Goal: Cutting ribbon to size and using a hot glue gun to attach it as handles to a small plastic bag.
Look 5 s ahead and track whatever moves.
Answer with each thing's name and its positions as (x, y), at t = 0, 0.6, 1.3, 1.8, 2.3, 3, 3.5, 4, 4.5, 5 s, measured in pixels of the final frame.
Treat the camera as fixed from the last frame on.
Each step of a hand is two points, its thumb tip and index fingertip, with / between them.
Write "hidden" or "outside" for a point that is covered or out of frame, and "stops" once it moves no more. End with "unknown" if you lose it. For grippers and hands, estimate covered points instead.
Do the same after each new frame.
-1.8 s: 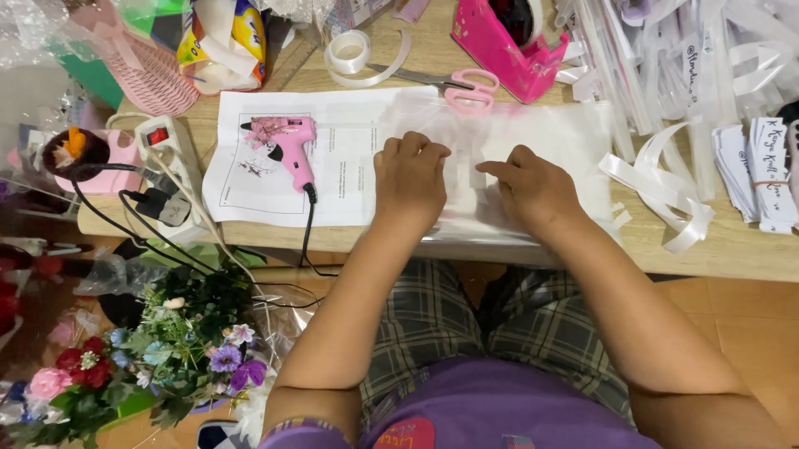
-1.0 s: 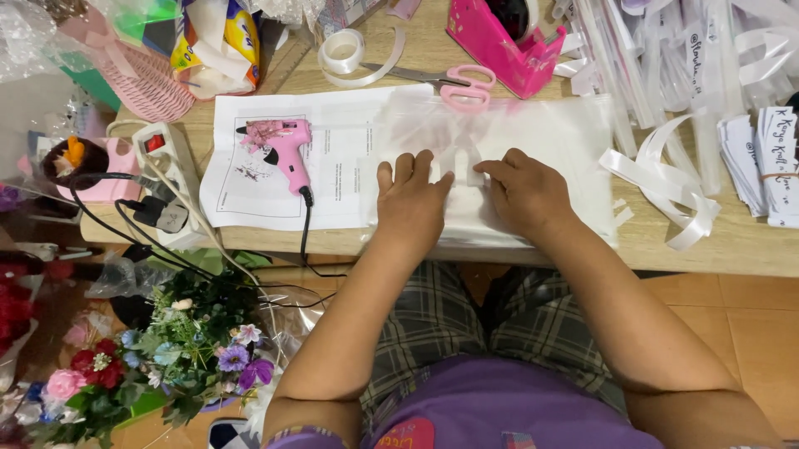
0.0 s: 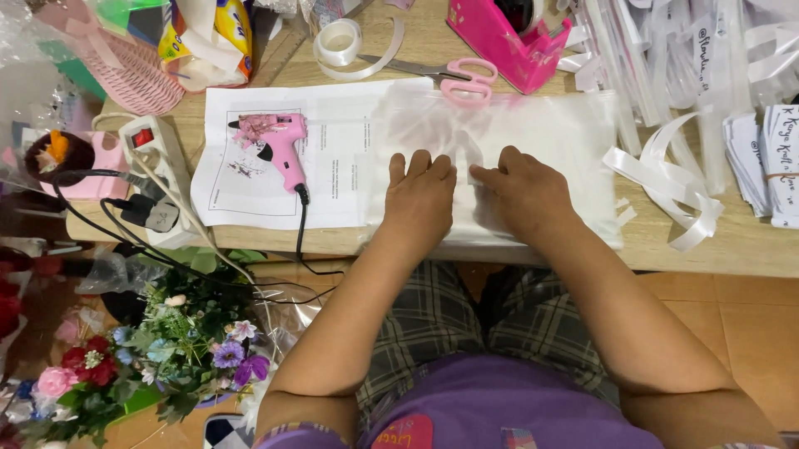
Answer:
rubber-banded bundle of paper labels: (770, 166) (770, 166) (770, 166) (770, 166) (770, 166) (770, 166) (770, 166) (772, 136) (780, 127) (762, 178)
left hand: (431, 194)/(447, 180) (432, 195)/(458, 165) (420, 184)/(445, 158) (425, 192)/(447, 180) (414, 191)/(445, 172) (428, 191)/(445, 186) (412, 193)/(449, 153) (468, 207)/(482, 177) (465, 210)/(473, 182) (464, 213)/(473, 184)
right hand: (499, 177)/(477, 173) (503, 167)/(496, 149) (504, 174)/(498, 148) (503, 173)/(495, 146) (502, 174)/(496, 148) (500, 172)/(494, 145) (763, 175)/outside (736, 166)/(747, 158) (737, 149)/(749, 146) (730, 139)/(755, 127)

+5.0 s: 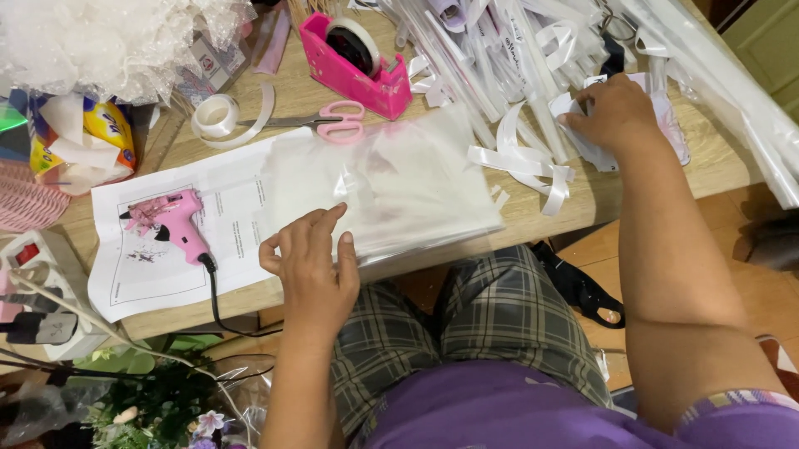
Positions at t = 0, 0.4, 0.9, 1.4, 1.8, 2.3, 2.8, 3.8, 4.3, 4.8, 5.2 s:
white printed name label: hidden hidden hidden (566, 109) (512, 94) (377, 211) (354, 194) stops
rubber-banded bundle of paper labels: (595, 140) (599, 131) (596, 137) (596, 135) (579, 121) stops
left hand: (343, 237)/(345, 209) (346, 236)/(349, 211) (347, 240)/(350, 214) (348, 245)/(351, 221) (371, 243)/(373, 221) (340, 211)/(338, 208) (313, 211)/(323, 205) (347, 219)/(345, 205) (362, 221)/(348, 201) (365, 221)/(350, 202) (373, 220)/(363, 197)
right hand: (561, 115)/(579, 101) (592, 82)/(592, 82) (578, 120)/(579, 102) (588, 84)/(589, 86) (539, 92)/(546, 91) (407, 224)/(393, 170) (390, 185)/(383, 181) (382, 200)/(374, 197) (386, 221)/(372, 206) (389, 204)/(372, 191) (403, 205)/(385, 195)

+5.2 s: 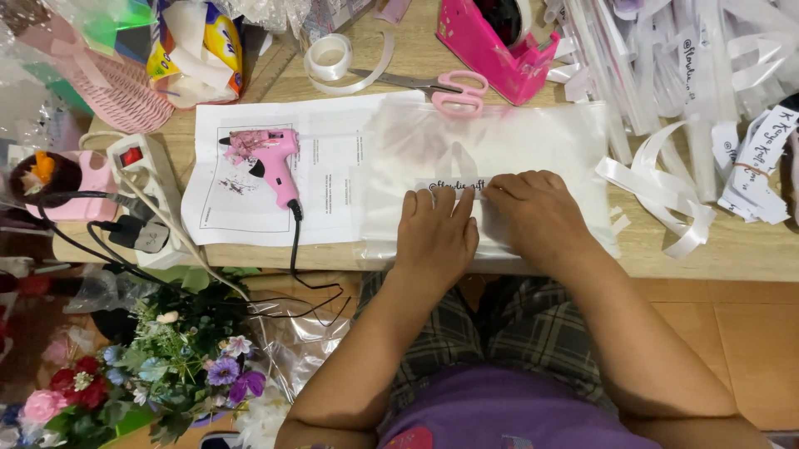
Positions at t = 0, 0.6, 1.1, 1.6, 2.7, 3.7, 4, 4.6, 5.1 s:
pink tape dispenser: (496, 45) (493, 33) (497, 25) (498, 17) (505, 14) (506, 18) (507, 31) stops
piece of clear tape: hidden hidden hidden hidden hidden hidden (514, 84) (498, 184) (502, 181)
right hand: (508, 212)/(490, 195) (540, 31)/(545, 52) (552, 27)/(548, 34) (546, 40)/(552, 41) (538, 42)/(535, 46) (529, 53)/(528, 59) (525, 64)/(527, 64) (510, 177)/(507, 174) (508, 176)/(507, 170)

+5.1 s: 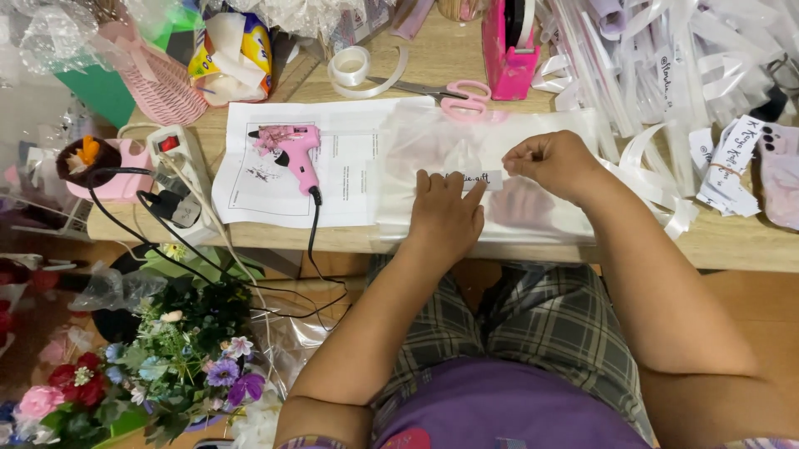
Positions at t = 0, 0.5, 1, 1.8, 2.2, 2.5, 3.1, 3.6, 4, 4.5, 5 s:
pink tape dispenser: (511, 44) (511, 44) (511, 44) (511, 44) (511, 44) (512, 33) (504, 37) (502, 29) (507, 27) (511, 41) (511, 41)
piece of clear tape: hidden hidden hidden hidden hidden hidden hidden hidden hidden (520, 49) (453, 172)
left hand: (479, 206)/(478, 186) (477, 208)/(479, 186) (477, 211)/(479, 188) (476, 208)/(479, 185) (473, 204)/(471, 173) (468, 208)/(465, 177) (466, 212)/(459, 181) (466, 211)/(459, 182) (468, 210)/(458, 183) (452, 188)/(447, 163) (454, 175)/(453, 183)
right hand: (508, 167)/(506, 163) (500, 177)/(511, 143) (503, 179)/(515, 147) (505, 187)/(519, 145) (520, 69)/(553, 49) (504, 63)/(551, 21) (544, 32)/(550, 45) (550, 33)/(551, 33) (545, 55)/(543, 56) (527, 47)/(499, 67) (500, 152)/(460, 158)

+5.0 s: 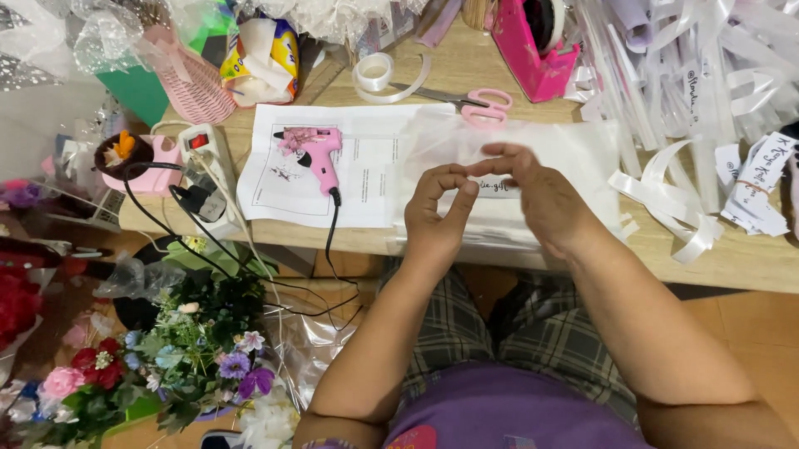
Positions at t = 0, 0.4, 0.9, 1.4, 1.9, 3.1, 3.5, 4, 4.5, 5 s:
piece of clear tape: (472, 176) (466, 188) (442, 178) (437, 182) (442, 188) hidden hidden hidden hidden hidden
left hand: (473, 178)/(472, 186) (468, 198)/(467, 202) (438, 211)/(425, 179) (441, 216)/(434, 184) (436, 218)/(447, 190) (470, 204)/(457, 184) (451, 215)/(440, 187) (441, 215)/(436, 188) (449, 212)/(448, 186) (449, 214)/(448, 187)
right hand: (520, 157)/(479, 162) (475, 184)/(491, 102) (448, 177)/(459, 124) (444, 183)/(453, 136) (450, 189)/(440, 143) (529, 166)/(516, 155) (581, 42)/(584, 46) (561, 41)/(559, 53) (561, 44)/(565, 51) (576, 52)/(575, 55)

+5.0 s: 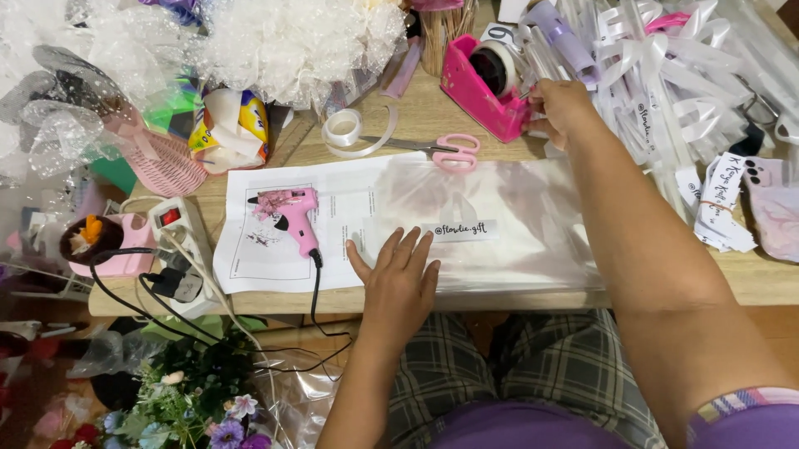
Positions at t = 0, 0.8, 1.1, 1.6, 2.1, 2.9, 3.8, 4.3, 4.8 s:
pink tape dispenser: (486, 86) (488, 85) (500, 120) stops
piece of clear tape: hidden (518, 112) (479, 157) (464, 247) (465, 247) (468, 236) (462, 238) hidden hidden
left hand: (435, 263)/(431, 237) (443, 271)/(435, 247) (441, 257)/(432, 234) (464, 253)/(447, 220) (462, 251)/(451, 223) (434, 248)/(440, 232) (459, 259)/(458, 250) (471, 256)/(458, 239) (465, 255)/(451, 232)
right hand: (535, 92)/(534, 94) (517, 106)/(516, 111) (487, 155)/(484, 154) (474, 246)/(466, 242) (474, 247)/(464, 241) (477, 233)/(474, 232) (470, 230)/(477, 238) (502, 245)/(496, 239) (493, 245)/(483, 220)

